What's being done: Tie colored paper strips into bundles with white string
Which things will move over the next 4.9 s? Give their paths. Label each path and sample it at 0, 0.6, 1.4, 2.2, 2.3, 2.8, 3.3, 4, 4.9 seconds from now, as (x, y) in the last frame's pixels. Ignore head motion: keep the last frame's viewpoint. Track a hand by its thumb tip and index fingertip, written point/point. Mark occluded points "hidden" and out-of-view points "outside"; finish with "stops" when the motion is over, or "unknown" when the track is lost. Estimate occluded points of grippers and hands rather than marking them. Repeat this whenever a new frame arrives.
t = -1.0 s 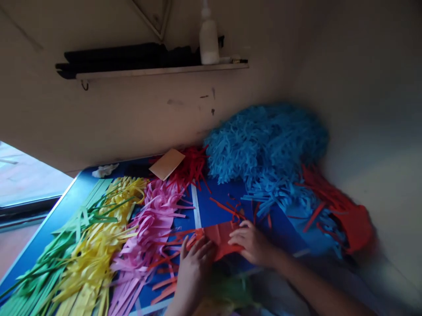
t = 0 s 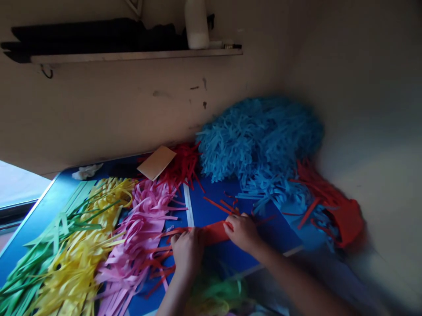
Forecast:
left hand: (200, 229)/(200, 236) (201, 229)/(203, 226) (202, 241)/(209, 241) (203, 229)/(201, 237) (200, 230)/(201, 228) (207, 237)/(206, 237) (200, 241)/(204, 242) (203, 232)/(198, 238) (213, 231)/(214, 234)
right hand: (227, 222)/(228, 226) (229, 221)/(231, 220) (229, 235)/(225, 229) (225, 218)/(231, 220) (227, 216)/(230, 214) (218, 228)/(219, 233) (230, 225)/(232, 227) (230, 220)/(233, 221) (223, 226)/(223, 227)

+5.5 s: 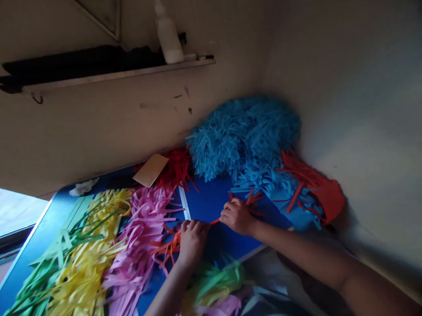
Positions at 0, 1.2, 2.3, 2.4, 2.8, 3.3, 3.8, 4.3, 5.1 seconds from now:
orange fringed paper sheet: (214, 222) (211, 225) (216, 263) (213, 267) (208, 253) (207, 259) (207, 264) (209, 275) (207, 283)
left hand: (206, 229)/(211, 226) (204, 231)/(215, 229) (208, 238)/(211, 237) (209, 236)/(210, 236) (207, 242)/(209, 236) unknown
right hand: (221, 217)/(221, 221) (218, 223)/(219, 225) (212, 234)/(215, 234) (212, 232)/(214, 229) (207, 231)/(209, 231) (221, 175)/(223, 174) (218, 213)/(217, 213) (214, 232)/(216, 229) (218, 235)/(217, 236)

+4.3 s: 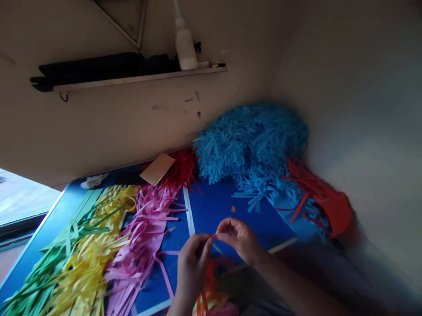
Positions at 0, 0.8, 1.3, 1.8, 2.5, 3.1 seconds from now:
orange fringed paper sheet: (210, 276) (207, 284) (212, 277) (212, 275) (216, 273) (217, 270)
left hand: (212, 239)/(213, 244) (214, 242)/(218, 245) (213, 240)/(217, 242) (216, 246)/(219, 245) (219, 248)/(220, 252) (218, 245)/(216, 246)
right hand: (216, 235)/(219, 232) (220, 238)/(219, 239) (223, 238)/(219, 237) (223, 241)/(221, 239) (225, 244)/(226, 248) (223, 242)/(223, 243)

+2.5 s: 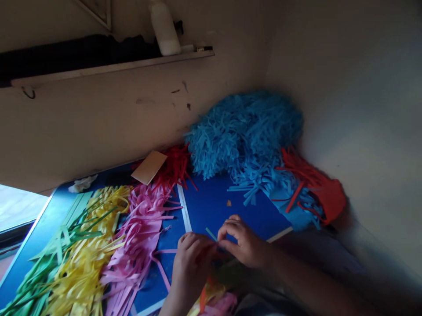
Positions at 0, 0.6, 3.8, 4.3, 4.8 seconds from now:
orange fringed paper sheet: (210, 270) (211, 268) (272, 277) hidden hidden
white string with needle: hidden hidden (284, 249) (313, 206) (249, 203)
left hand: (213, 245)/(215, 249) (212, 242)/(210, 243) (279, 268)/(271, 273) unknown
right hand: (219, 240)/(220, 245) (216, 239)/(217, 241) (297, 231)/(287, 234) (373, 136)/(382, 138) (262, 203)/(251, 206)

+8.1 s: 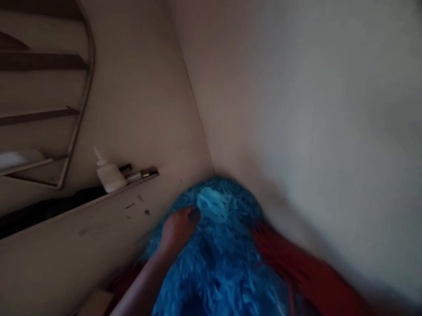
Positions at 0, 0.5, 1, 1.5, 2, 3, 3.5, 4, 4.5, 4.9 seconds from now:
blue paper tassel: (211, 204) outside outside outside hidden hidden hidden hidden hidden outside
left hand: (198, 215)/(199, 212) outside outside outside outside outside outside outside outside outside
right hand: (275, 301)/(266, 288) outside outside outside outside outside outside outside outside outside

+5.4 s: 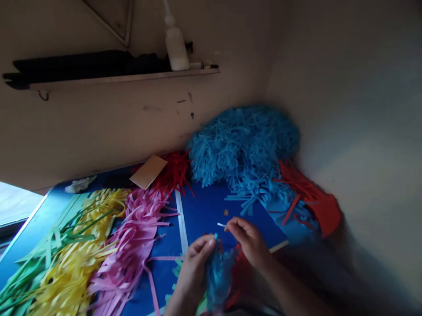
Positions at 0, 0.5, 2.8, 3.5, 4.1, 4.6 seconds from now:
white string with needle: (222, 226) (220, 239) hidden hidden hidden hidden
dark red paper strips: (173, 172) (173, 172) (169, 170) (168, 170) (159, 168) (167, 160)
brown cardboard piece: (148, 172) (148, 172) (148, 172) (121, 177) (117, 174) (112, 175)
left hand: (217, 240)/(218, 245) (212, 235)/(214, 246) (178, 182)/(178, 179) (163, 165)/(160, 163) (159, 150)/(156, 147) (153, 145)/(156, 140)
right hand: (228, 227)/(224, 234) (223, 238)/(222, 248) (245, 168)/(242, 158) (173, 183)/(170, 181) (164, 152)/(163, 154) (160, 177)/(160, 168)

